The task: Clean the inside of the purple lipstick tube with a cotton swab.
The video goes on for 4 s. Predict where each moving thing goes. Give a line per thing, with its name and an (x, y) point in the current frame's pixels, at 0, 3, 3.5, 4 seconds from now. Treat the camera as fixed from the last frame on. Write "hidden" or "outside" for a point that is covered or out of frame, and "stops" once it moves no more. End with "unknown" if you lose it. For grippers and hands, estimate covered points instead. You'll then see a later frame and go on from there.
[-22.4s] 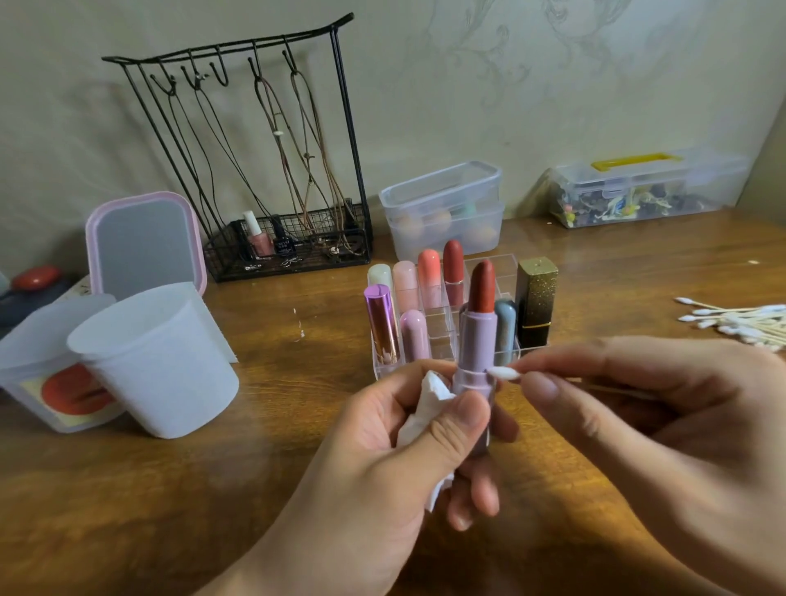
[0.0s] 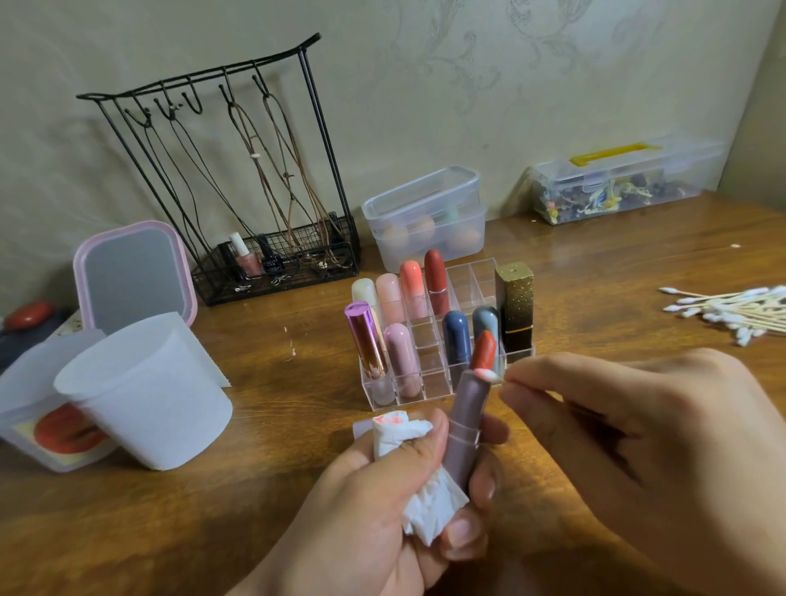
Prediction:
purple lipstick tube with red tip: (468, 412) hidden (422, 392) (378, 374)
crumpled white tissue: (424, 485) hidden (401, 457) (387, 446)
wooden cotton swab: (504, 381) hidden (489, 448) (490, 453)

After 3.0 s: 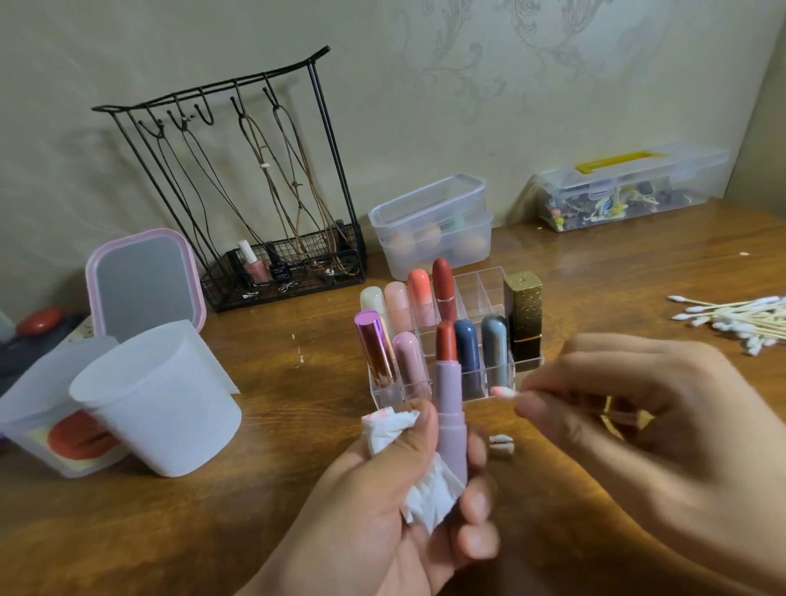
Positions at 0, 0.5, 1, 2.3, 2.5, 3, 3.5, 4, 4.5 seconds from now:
purple lipstick tube with red tip: hidden (433, 402) (388, 383) (330, 351) (289, 332) (202, 295) (219, 324) (268, 320) (300, 356)
crumpled white tissue: hidden (412, 467) (398, 455) (361, 457) (332, 409) (281, 384) (279, 434) (298, 460) (327, 455)
wooden cotton swab: hidden (501, 458) (500, 463) (511, 478) (526, 482) (390, 432) (362, 406) (405, 244) (457, 272)
purple lipstick cap: (379, 442) (379, 442) (379, 442) (379, 442) (379, 442) (379, 442) (360, 404) (325, 332) (363, 343)

